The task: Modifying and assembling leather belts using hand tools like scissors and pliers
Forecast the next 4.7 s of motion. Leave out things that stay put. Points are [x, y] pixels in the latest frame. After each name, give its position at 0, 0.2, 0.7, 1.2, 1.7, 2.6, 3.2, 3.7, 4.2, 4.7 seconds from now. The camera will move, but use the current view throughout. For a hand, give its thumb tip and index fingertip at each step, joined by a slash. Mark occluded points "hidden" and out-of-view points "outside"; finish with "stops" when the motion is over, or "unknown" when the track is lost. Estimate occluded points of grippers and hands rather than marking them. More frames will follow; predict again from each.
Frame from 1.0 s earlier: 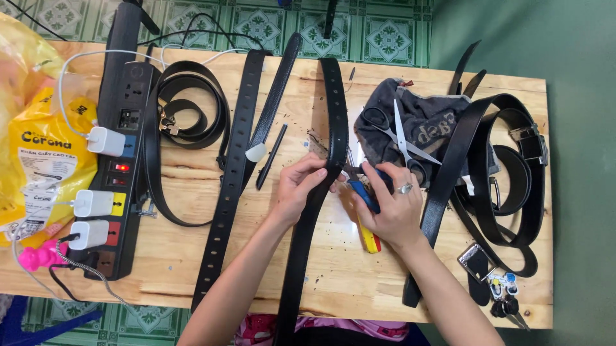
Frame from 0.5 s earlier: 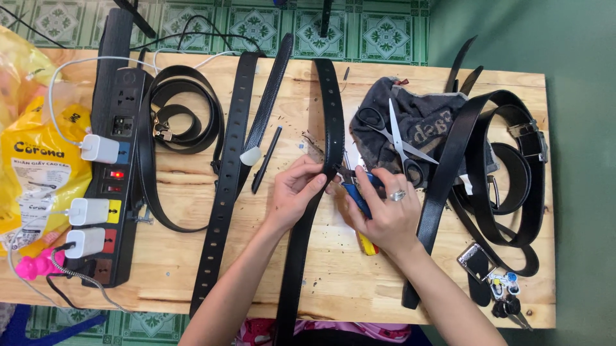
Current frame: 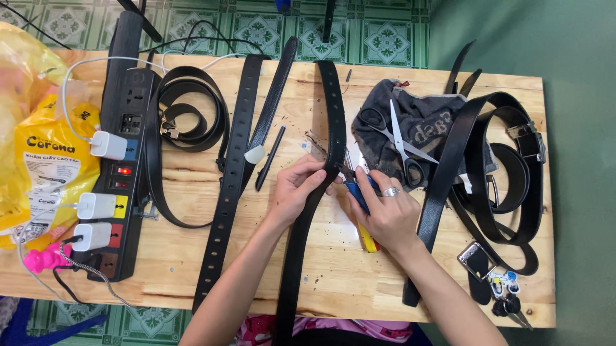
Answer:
black leather belt with punched holes: [316, 197] [316, 197] [311, 197] [309, 197] [307, 198] [306, 201] [305, 203] [304, 201] [313, 203] [313, 203]
left hand: [325, 170]/[333, 162] [324, 169]/[334, 164] [320, 169]/[329, 164] [323, 174]/[334, 174] [322, 174]/[334, 178] [323, 180]/[332, 185] [322, 180]/[330, 190] [315, 173]/[326, 181] [328, 182]/[337, 182] [325, 178]/[337, 180]
right hand: [349, 189]/[356, 169] [352, 195]/[356, 170] [350, 192]/[357, 167] [356, 192]/[355, 172] [355, 192]/[354, 173] [353, 193]/[355, 177] [355, 196]/[354, 179] [359, 199]/[364, 173] [355, 194]/[360, 175] [354, 193]/[359, 175]

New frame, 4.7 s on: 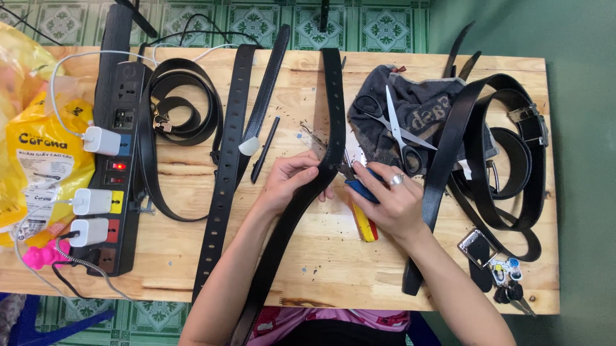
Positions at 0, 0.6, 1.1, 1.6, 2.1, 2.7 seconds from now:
blue-handled cutting pliers: [358, 181] [356, 180] [359, 178] [351, 192] stops
right hand: [349, 183]/[353, 165] [349, 181]/[355, 163] [360, 186]/[352, 166] [363, 185]/[333, 193] [362, 181]/[335, 201] [357, 181]/[327, 195]

